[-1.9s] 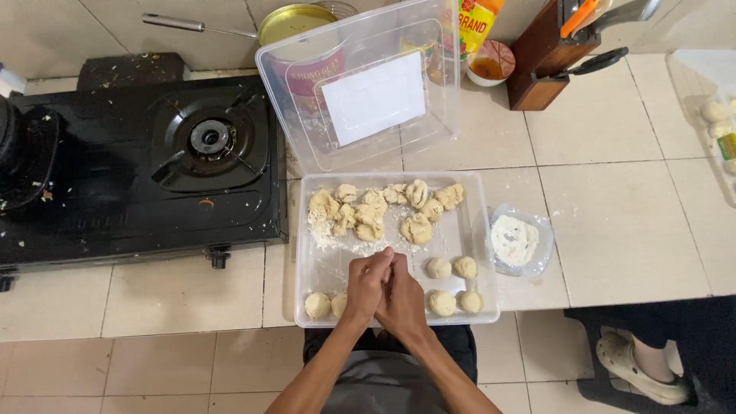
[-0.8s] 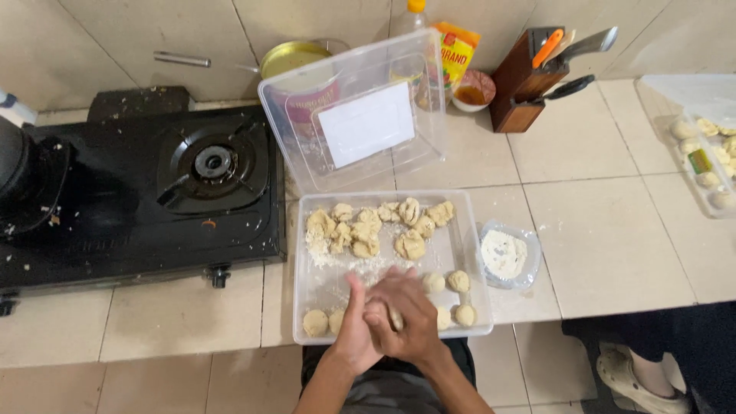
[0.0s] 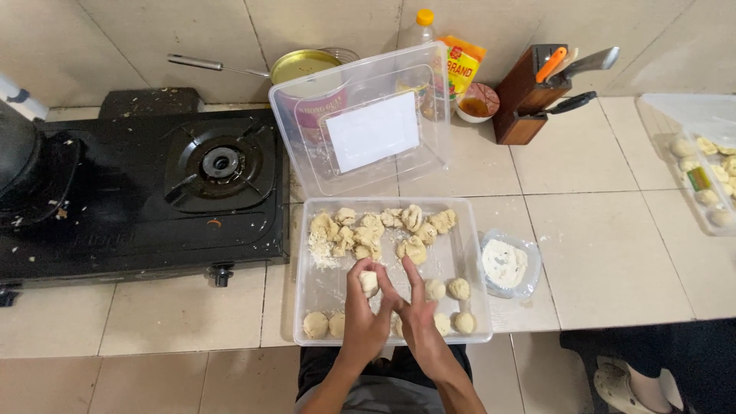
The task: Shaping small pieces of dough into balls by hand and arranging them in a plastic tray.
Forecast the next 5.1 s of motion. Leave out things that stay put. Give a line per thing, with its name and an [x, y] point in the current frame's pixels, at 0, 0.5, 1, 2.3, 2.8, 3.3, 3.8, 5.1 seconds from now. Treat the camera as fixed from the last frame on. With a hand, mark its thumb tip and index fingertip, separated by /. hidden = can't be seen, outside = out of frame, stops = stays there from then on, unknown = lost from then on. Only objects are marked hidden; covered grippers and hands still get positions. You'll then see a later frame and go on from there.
smooth dough ball: [368, 282] [362, 289] hidden [370, 285] [425, 302] [373, 316] [377, 295] [367, 310]
left hand: [393, 292]/[374, 261] [358, 258]/[367, 288] [369, 303]/[393, 291] [353, 258]/[382, 275] [372, 308]/[378, 284] [407, 305]/[393, 308] [343, 270]/[382, 262] [344, 272]/[367, 309]
right hand: [428, 303]/[403, 257] [401, 306]/[393, 297] [433, 272]/[405, 313] [382, 317]/[380, 300] [446, 259]/[437, 299] [432, 288]/[366, 284] [382, 309]/[371, 283] [420, 298]/[406, 267]

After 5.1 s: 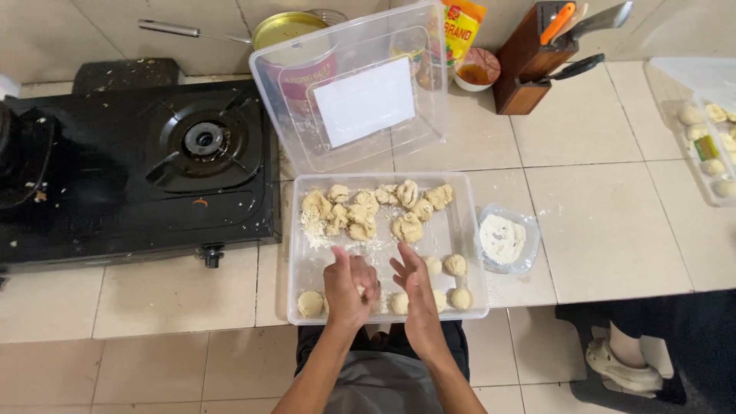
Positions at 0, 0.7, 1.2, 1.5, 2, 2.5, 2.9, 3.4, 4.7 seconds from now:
smooth dough ball: [360, 289] [364, 291] [367, 293] [364, 288] [359, 281] [389, 297] [371, 286] [379, 295] [398, 265]
left hand: [335, 250]/[360, 287] [352, 280]/[378, 260] [341, 278]/[378, 254] [364, 268]/[386, 280] [340, 246]/[384, 244] [361, 267]/[389, 256] [364, 277]/[378, 285] [377, 282]/[395, 292] [355, 267]/[353, 261]
right hand: [413, 276]/[400, 244] [422, 249]/[413, 290] [380, 276]/[388, 233] [392, 256]/[395, 235] [372, 294]/[371, 278] [374, 280]/[368, 278] [372, 301]/[363, 264] [373, 317]/[371, 270] [403, 275]/[394, 261]

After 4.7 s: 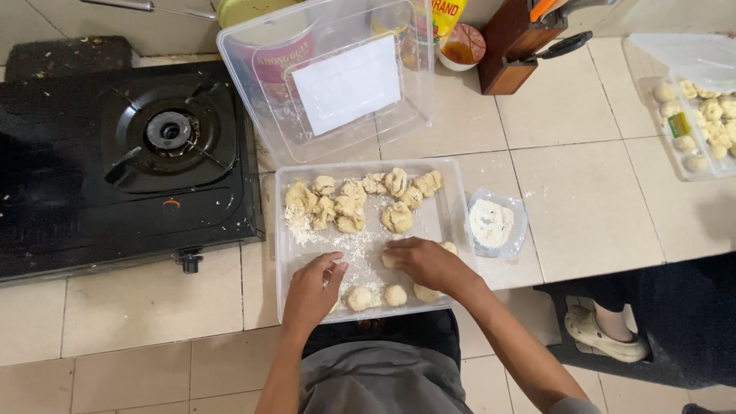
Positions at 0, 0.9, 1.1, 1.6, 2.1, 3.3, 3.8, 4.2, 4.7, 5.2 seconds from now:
large rough dough piece: [397, 217] [397, 217] [397, 217] [394, 217] [380, 229] [346, 262] [340, 267] [338, 273] [335, 271] [328, 266]
left hand: [346, 265]/[342, 258] [341, 261]/[342, 256] [340, 261]/[343, 257] [340, 262]/[343, 257] [344, 264]/[346, 256] [339, 266]/[329, 243] [339, 264]/[337, 260] [339, 270]/[327, 264] [320, 270]/[331, 265] [308, 257]/[318, 252]
right hand: [395, 269]/[384, 254] [390, 271]/[382, 258] [391, 274]/[383, 259] [391, 232]/[391, 203] [379, 229]/[384, 213] [362, 263]/[357, 249] [353, 271]/[355, 259] [355, 267]/[350, 264] [359, 264]/[354, 269] [311, 230]/[306, 211]

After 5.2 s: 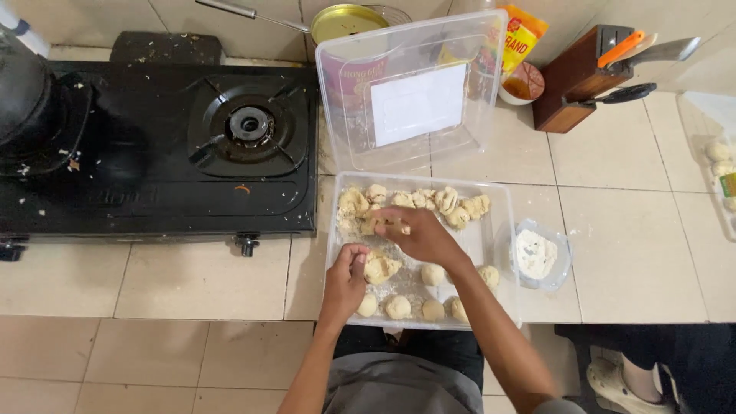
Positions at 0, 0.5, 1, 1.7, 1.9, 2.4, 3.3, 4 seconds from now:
large rough dough piece: [379, 267] [401, 273] [418, 272] [421, 278] [421, 281] [420, 283] [417, 280] [423, 270]
left hand: [360, 256]/[369, 253] [401, 284]/[391, 259] [405, 267]/[407, 249] [417, 275]/[412, 271] [417, 276]/[411, 269] [408, 281]/[409, 276] [400, 272]/[407, 272] [416, 280]/[420, 274]
right hand: [373, 229]/[369, 211] [404, 275]/[405, 260] [436, 266]/[425, 257] [429, 275]/[422, 265] [433, 275]/[425, 265] [432, 274]/[422, 266] [431, 271]/[421, 263] [437, 270]/[427, 261]

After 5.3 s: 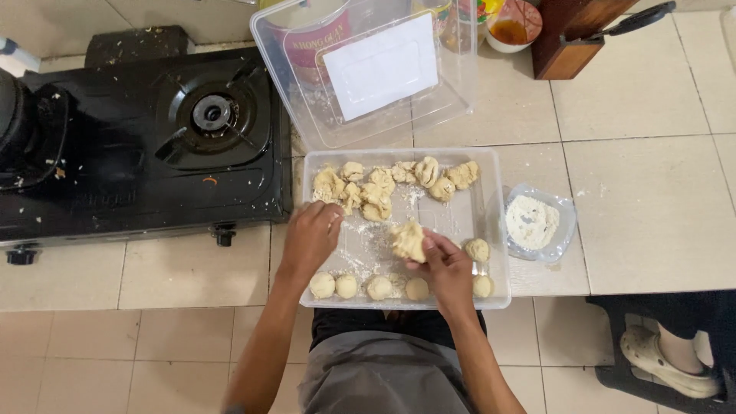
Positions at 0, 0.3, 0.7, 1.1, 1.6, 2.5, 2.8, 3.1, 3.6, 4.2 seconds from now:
large rough dough piece: [408, 241] [427, 233] [427, 234] [427, 236] [402, 253] [392, 261] [392, 258] [391, 261] [391, 241] [384, 243]
left hand: [341, 221]/[342, 215] [353, 233]/[362, 224] [392, 264]/[399, 246] [346, 234]/[349, 237] [414, 268]/[416, 236] [401, 262]/[398, 241] [386, 249]/[384, 255] [385, 246]/[381, 267] [385, 257]/[380, 221] [391, 257]/[385, 267]
right hand: [429, 243]/[422, 233] [447, 237]/[443, 227] [448, 236]/[442, 227] [448, 236]/[441, 227] [418, 251]/[413, 241] [409, 249]/[402, 251] [395, 260]/[400, 254] [402, 252]/[397, 267] [397, 260]/[408, 222] [396, 252]/[393, 242]

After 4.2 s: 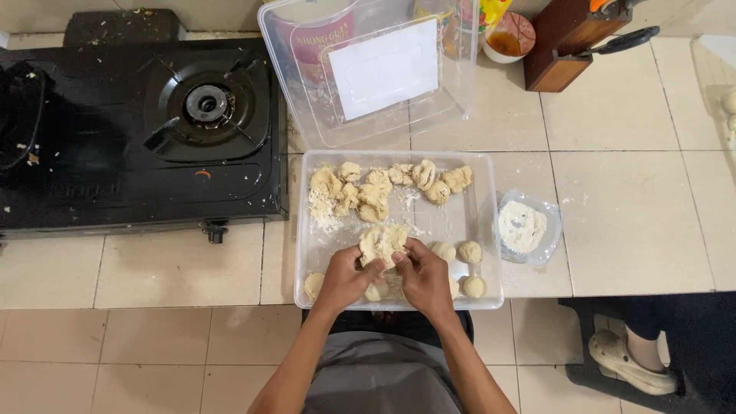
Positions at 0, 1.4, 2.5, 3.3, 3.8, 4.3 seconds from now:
large rough dough piece: [383, 244] [378, 273] [347, 248] [376, 260] [378, 261] [385, 268]
left hand: [391, 258]/[383, 268] [385, 254]/[381, 237] [321, 230]/[333, 241] [353, 228]/[355, 226] [360, 231]/[363, 225] [328, 211]/[335, 206]
right hand: [394, 253]/[391, 243] [393, 243]/[397, 276] [348, 194]/[340, 196] [373, 251]/[377, 254] [377, 249]/[377, 255] [382, 255]/[379, 255]

